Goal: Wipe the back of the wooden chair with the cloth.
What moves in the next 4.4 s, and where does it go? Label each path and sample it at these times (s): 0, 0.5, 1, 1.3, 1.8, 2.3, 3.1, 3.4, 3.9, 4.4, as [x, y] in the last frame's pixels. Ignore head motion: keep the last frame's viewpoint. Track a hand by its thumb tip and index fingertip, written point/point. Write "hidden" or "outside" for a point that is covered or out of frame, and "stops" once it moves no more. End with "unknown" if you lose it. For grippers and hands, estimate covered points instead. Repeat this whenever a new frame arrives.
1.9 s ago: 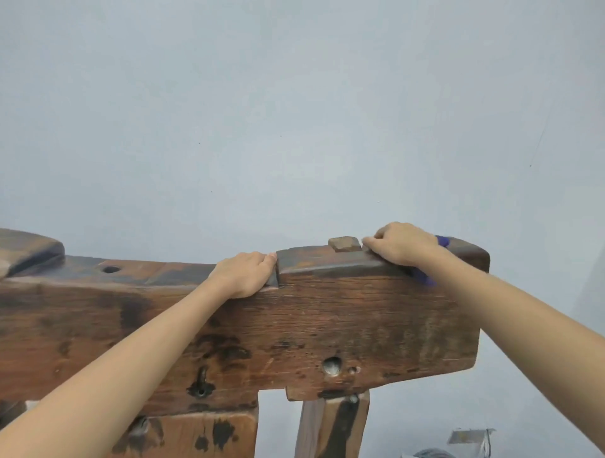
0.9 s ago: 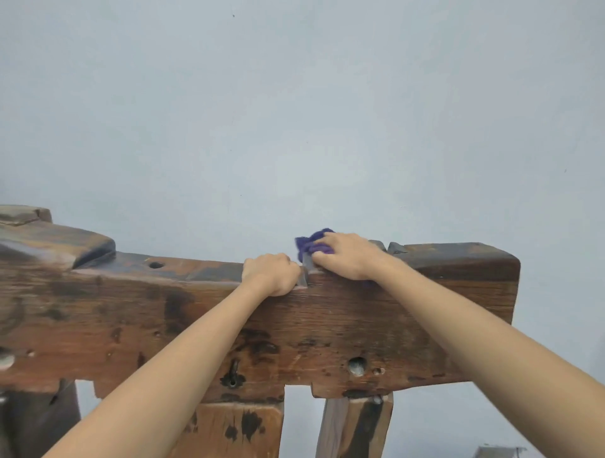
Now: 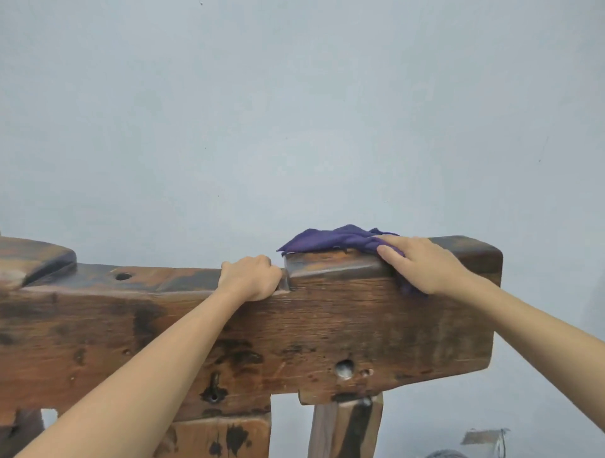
purple cloth: [345, 240] [431, 242] [416, 234] [489, 247] [486, 370] [402, 231] hidden hidden [171, 263] [235, 267]
left hand: [269, 266]/[266, 274] [274, 269]/[267, 280] [263, 265]/[264, 281] [268, 261]/[265, 278] [272, 263]/[267, 279] [275, 263]/[267, 280] [110, 237]/[105, 217] [116, 260]/[114, 269] [121, 251]/[120, 258] [120, 258]/[112, 275]
right hand: [384, 245]/[371, 244] [398, 251]/[408, 258] [433, 235]/[418, 230] [491, 240]/[460, 244] [485, 330]/[470, 343] [411, 224]/[403, 240] [127, 255]/[126, 276] [135, 264]/[171, 284] [152, 248]/[155, 282] [237, 282]/[239, 266]

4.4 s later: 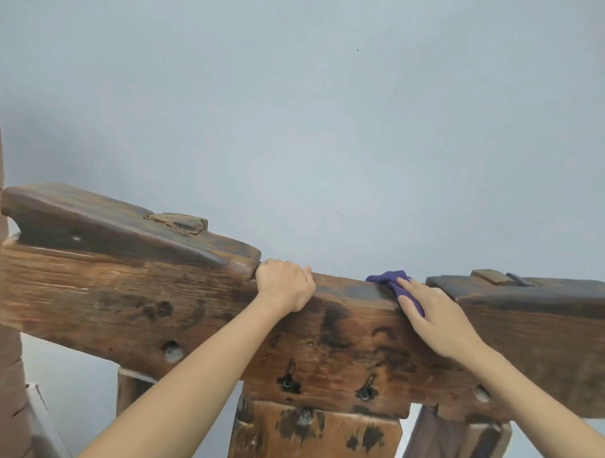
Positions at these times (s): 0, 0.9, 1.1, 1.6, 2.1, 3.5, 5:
purple cloth: [397, 284] [309, 323] [251, 317] [219, 309] [320, 344] [381, 389] outside
left hand: [304, 264]/[285, 276] [187, 250]/[184, 240] [183, 250]/[183, 236] [180, 249]/[181, 235] [175, 247]/[181, 233] [344, 413]/[341, 382] outside
right hand: [405, 298]/[397, 283] [275, 258]/[278, 273] [241, 258]/[258, 261] [251, 258]/[252, 248] [319, 344]/[316, 315] [357, 424]/[358, 372] outside

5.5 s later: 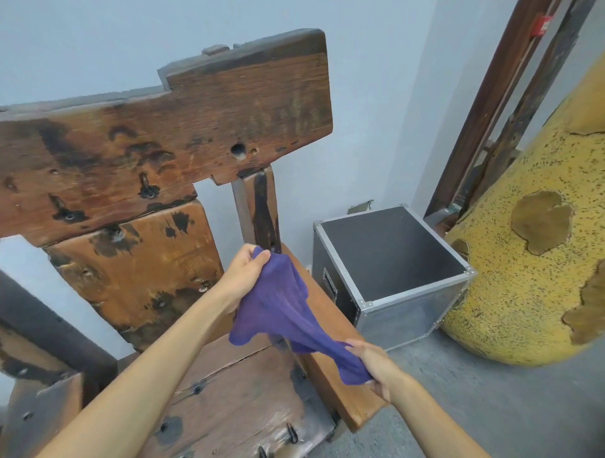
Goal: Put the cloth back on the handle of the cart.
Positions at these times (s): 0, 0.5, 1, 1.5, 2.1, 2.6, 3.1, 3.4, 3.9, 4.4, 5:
purple cloth: [282, 312] [403, 318] [582, 360] outside outside outside outside outside outside outside outside
left hand: [267, 249]/[266, 260] [378, 272]/[375, 268] [525, 295]/[527, 299] outside outside outside outside outside outside outside outside
right hand: [345, 355]/[340, 350] [494, 370]/[485, 363] outside outside outside outside outside outside outside outside outside

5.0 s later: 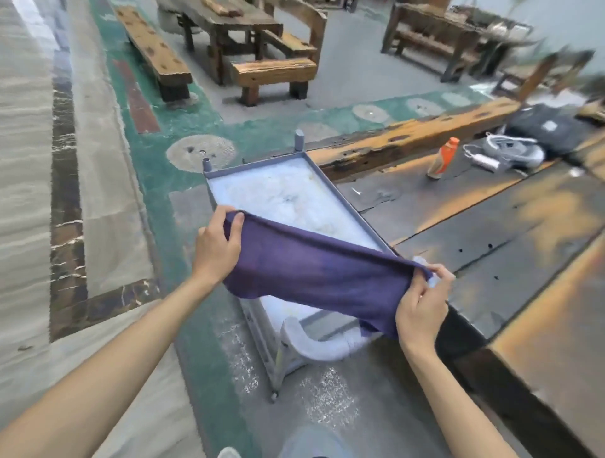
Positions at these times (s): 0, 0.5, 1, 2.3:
purple cloth: [320, 272] [416, 307] [394, 329] [388, 333]
left hand: [238, 216]/[237, 218] [377, 216]/[375, 217] [388, 275]/[385, 279] [374, 310]/[367, 327]
right hand: [422, 276]/[424, 272] [544, 387]/[548, 389] [455, 372]/[450, 371] [395, 356]/[383, 353]

